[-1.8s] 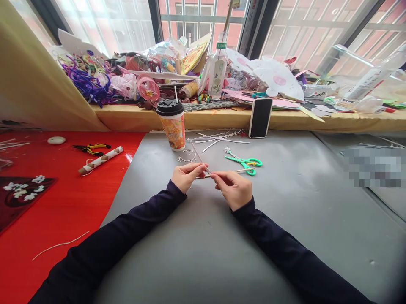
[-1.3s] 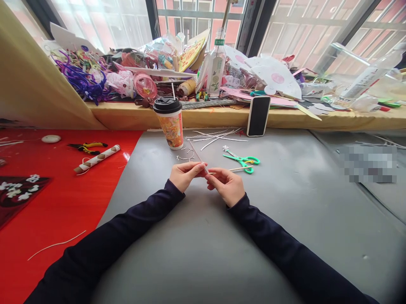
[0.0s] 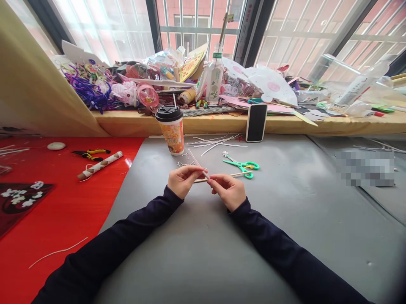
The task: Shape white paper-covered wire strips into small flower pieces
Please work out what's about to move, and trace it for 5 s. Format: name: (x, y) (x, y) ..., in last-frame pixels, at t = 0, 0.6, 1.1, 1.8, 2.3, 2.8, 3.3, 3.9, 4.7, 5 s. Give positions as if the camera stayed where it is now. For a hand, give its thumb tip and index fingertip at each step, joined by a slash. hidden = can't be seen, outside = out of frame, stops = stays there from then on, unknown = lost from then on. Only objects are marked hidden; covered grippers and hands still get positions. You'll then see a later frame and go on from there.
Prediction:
left hand: (203, 172)/(205, 170) (203, 171)/(199, 161) (197, 163)/(197, 161) (200, 168)/(201, 166) (198, 167)/(199, 166) (202, 171)/(205, 171) (203, 172)/(205, 170) (205, 173)/(207, 171) (200, 168)/(202, 165) (205, 171)/(206, 168)
right hand: (210, 181)/(209, 177) (211, 176)/(211, 175) (204, 170)/(203, 169) (204, 170)/(200, 172) (201, 175)/(198, 177) (208, 168)/(205, 166) (210, 169)/(214, 159) (210, 170)/(209, 169) (206, 175)/(201, 163) (210, 173)/(205, 168)

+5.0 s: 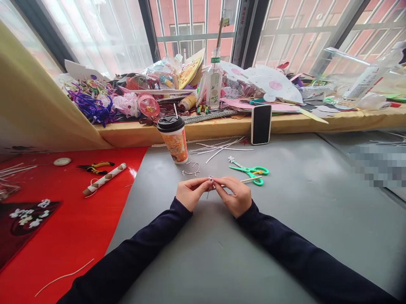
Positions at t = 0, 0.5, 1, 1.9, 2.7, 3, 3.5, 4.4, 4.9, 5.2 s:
white paper-covered wire strip: (210, 182) (212, 185) (211, 185) (209, 185) (212, 189) (212, 191) (213, 187) stops
left hand: (212, 183)/(213, 178) (214, 186)/(214, 182) (212, 186)/(213, 182) (208, 181)/(209, 177) (215, 188)/(217, 188) (215, 189)/(219, 192) (210, 192)/(211, 196) (214, 191)/(211, 200) (215, 194)/(217, 197) unknown

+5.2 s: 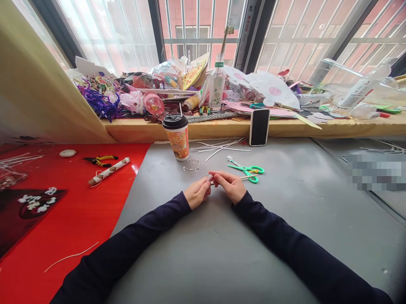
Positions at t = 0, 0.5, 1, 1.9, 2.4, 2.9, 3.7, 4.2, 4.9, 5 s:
white paper-covered wire strip: (211, 178) (213, 182) (213, 182) (214, 186) (217, 196) (215, 198) (214, 187) stops
right hand: (217, 177)/(209, 174) (216, 180)/(211, 178) (217, 183)/(213, 181) (217, 187)/(215, 186) (220, 198)/(220, 198) (217, 199)/(218, 203) (215, 190)/(217, 197) (216, 186)/(219, 196) (218, 186)/(224, 196) (221, 185)/(227, 194)

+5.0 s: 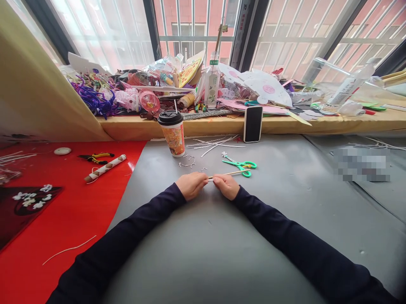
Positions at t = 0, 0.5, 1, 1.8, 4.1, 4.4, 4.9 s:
orange paper cup with black lid and straw: (173, 134) (173, 134) (173, 134) (173, 134) (208, 222) (205, 221) (204, 226)
left hand: (206, 180)/(205, 183) (209, 175)/(211, 185) (211, 181)/(215, 187) (207, 182)/(211, 187) (201, 210)/(203, 195) (202, 214)/(203, 195) (201, 214)/(202, 196)
right hand: (214, 178)/(220, 186) (215, 180)/(214, 185) (215, 179)/(210, 180) (211, 185)/(210, 187) (218, 169)/(213, 169) stops

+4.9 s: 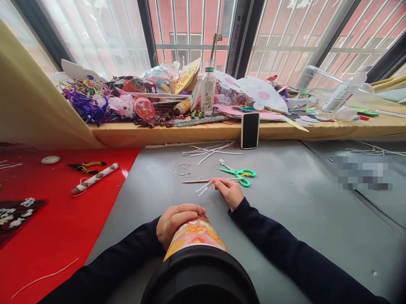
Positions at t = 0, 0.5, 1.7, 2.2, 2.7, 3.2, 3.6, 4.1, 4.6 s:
orange paper cup with black lid and straw: (197, 258) hidden (194, 253) (176, 187) (168, 158) (164, 141) stops
right hand: (215, 180)/(210, 181) (216, 180)/(210, 181) (215, 180)/(209, 181) (215, 180)/(209, 181) (215, 180)/(209, 181) (214, 180)/(209, 181) (214, 182)/(207, 182) (211, 185)/(205, 181) (210, 187)/(205, 182)

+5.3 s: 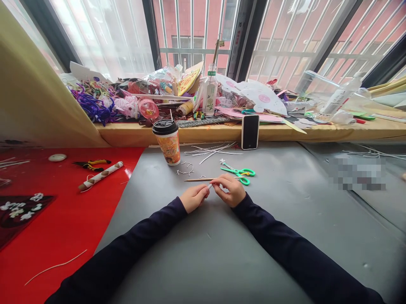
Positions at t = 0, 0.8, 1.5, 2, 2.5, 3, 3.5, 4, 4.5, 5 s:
white paper-covered wire strip: (209, 186) (211, 197) (210, 199) (210, 200) (209, 198) (208, 191) stops
left hand: (209, 188)/(206, 198) (209, 198)/(202, 206) (208, 200)/(202, 207) (209, 200)/(203, 208) (211, 202)/(210, 201) (208, 194)/(209, 190) stops
right hand: (215, 186)/(210, 184) (215, 198)/(214, 200) (216, 199)/(217, 201) (216, 201)/(218, 202) (217, 199)/(218, 201) (218, 195)/(219, 197) (216, 193)/(217, 195) (216, 192)/(216, 196) (214, 192)/(214, 195) (213, 194)/(214, 196)

